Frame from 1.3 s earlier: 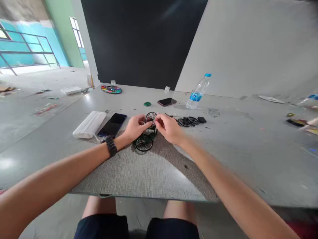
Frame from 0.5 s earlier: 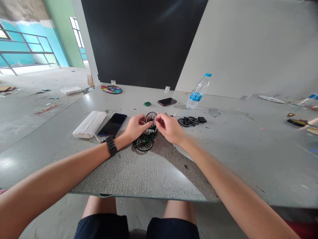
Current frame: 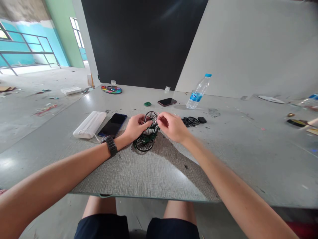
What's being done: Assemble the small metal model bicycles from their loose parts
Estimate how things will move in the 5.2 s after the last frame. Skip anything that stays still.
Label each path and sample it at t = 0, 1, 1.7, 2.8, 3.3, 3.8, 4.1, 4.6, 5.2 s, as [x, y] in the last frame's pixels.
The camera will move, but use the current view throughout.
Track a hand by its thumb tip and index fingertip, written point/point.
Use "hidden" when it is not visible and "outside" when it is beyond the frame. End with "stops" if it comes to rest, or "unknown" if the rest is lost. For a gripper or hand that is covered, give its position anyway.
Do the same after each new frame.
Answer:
right hand: [159, 122]/[160, 123] [175, 150]/[173, 146] [166, 146]/[167, 145] [160, 121]/[163, 122] [154, 128]/[150, 127] [161, 119]/[157, 122] [161, 117]/[162, 117] [160, 117]/[159, 115] [159, 119]/[156, 119]

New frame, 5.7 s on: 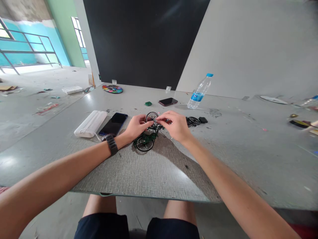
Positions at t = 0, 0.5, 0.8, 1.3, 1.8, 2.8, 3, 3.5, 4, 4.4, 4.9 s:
right hand: [158, 120]/[155, 121] [158, 120]/[157, 119] [165, 125]/[166, 127] [164, 136]/[164, 136] [166, 131]/[164, 133] [162, 127]/[164, 129] [161, 126]/[163, 128] [162, 121]/[164, 123] [161, 120]/[162, 122] [159, 120]/[160, 121] [156, 121]/[157, 122]

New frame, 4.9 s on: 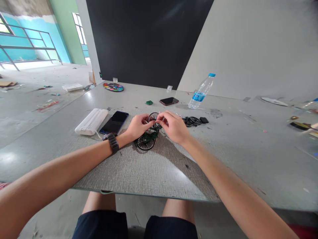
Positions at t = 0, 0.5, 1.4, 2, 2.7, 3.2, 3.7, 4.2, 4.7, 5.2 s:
left hand: [156, 122]/[149, 124] [155, 120]/[148, 124] [154, 120]/[149, 123] [161, 118]/[154, 121] [163, 117]/[159, 119] [161, 116]/[158, 120] [157, 112]/[155, 115] [158, 112]/[153, 116] stops
right hand: [157, 120]/[158, 122] [156, 119]/[157, 121] [155, 118]/[156, 119] [159, 117]/[157, 119] [161, 117]/[157, 116] [161, 118]/[156, 117] [160, 118]/[154, 112] [163, 113]/[159, 112] [161, 112]/[160, 114] [164, 111]/[164, 113]

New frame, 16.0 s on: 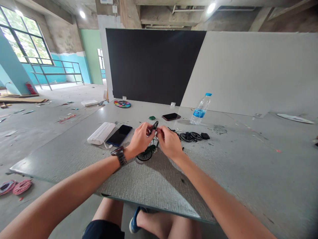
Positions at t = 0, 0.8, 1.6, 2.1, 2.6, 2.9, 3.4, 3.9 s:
right hand: [158, 131]/[156, 131] [157, 136]/[159, 136] [157, 135]/[158, 134] [158, 136]/[158, 137] [157, 135]/[158, 134] [157, 136]/[158, 137] stops

